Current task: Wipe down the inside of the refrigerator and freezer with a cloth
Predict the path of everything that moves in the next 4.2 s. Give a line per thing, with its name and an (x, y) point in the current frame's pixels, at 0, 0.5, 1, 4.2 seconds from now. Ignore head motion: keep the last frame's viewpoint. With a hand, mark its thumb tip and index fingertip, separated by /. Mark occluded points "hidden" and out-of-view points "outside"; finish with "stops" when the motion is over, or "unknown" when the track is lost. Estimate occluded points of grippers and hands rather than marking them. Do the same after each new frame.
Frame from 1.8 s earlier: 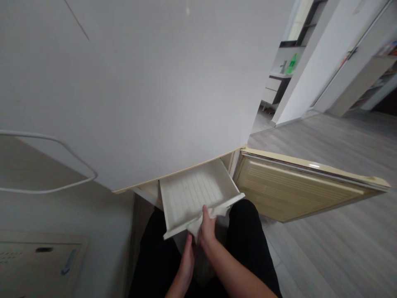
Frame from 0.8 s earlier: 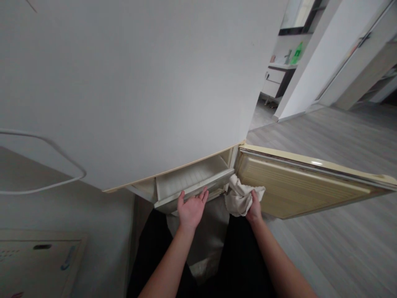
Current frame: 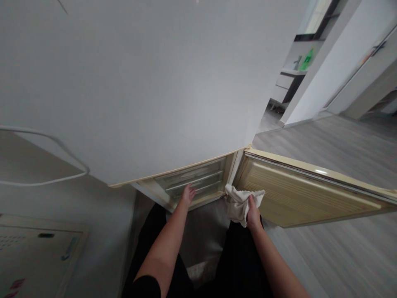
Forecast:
white cloth: (241, 204) (240, 203) (245, 205) (199, 194)
white plastic freezer drawer: (196, 183) (196, 187) (199, 202) (191, 202)
left hand: (191, 183)/(193, 184) (192, 191)/(195, 192) (201, 220)/(205, 224) (201, 237)/(199, 230)
right hand: (250, 196)/(247, 194) (248, 194)/(245, 193) (252, 196)/(249, 195) (205, 193)/(203, 187)

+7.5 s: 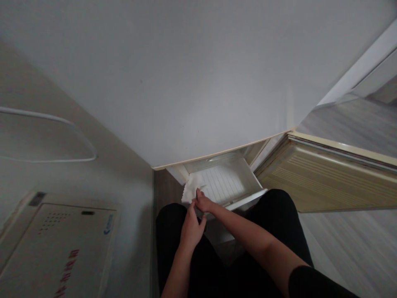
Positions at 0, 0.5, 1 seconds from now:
white cloth: (193, 189) (225, 187) (260, 184)
left hand: (203, 216)/(197, 203) (203, 207)/(199, 199) (221, 223)/(214, 210)

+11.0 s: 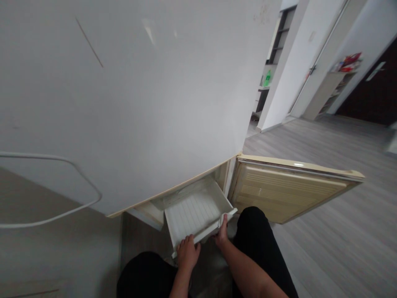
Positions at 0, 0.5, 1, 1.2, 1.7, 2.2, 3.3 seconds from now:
white cloth: (221, 222) (176, 264) (197, 246) (175, 247) (172, 242) hidden (189, 243)
white plastic freezer drawer: (197, 214) (197, 214) (197, 214) (197, 214) (197, 214) (197, 218) (189, 203)
left hand: (195, 244)/(194, 238) (199, 243)/(196, 236) (190, 254)/(192, 253) (158, 250)/(157, 249) (179, 249)/(177, 240) unknown
right hand: (226, 216)/(217, 216) (195, 237)/(184, 253) (195, 243)/(193, 242) (201, 247)/(203, 248) (203, 243)/(205, 242) (200, 242)/(204, 238) (196, 202)/(198, 193)

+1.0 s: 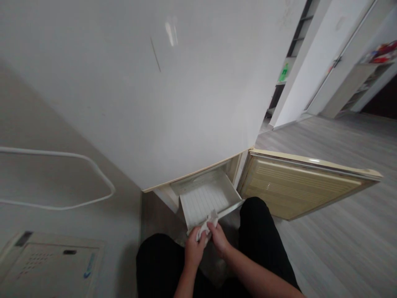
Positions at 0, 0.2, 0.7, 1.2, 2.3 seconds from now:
white cloth: (208, 225) (189, 224) (185, 221) hidden (200, 224)
white plastic freezer drawer: (208, 199) (208, 199) (208, 199) (209, 202) (201, 189)
left hand: (202, 231)/(203, 231) (175, 225)/(174, 224) (191, 227)/(189, 221) unknown
right hand: (207, 222)/(205, 223) (212, 226)/(213, 228) (212, 226)/(214, 225) (210, 225)/(213, 222) (207, 190)/(208, 183)

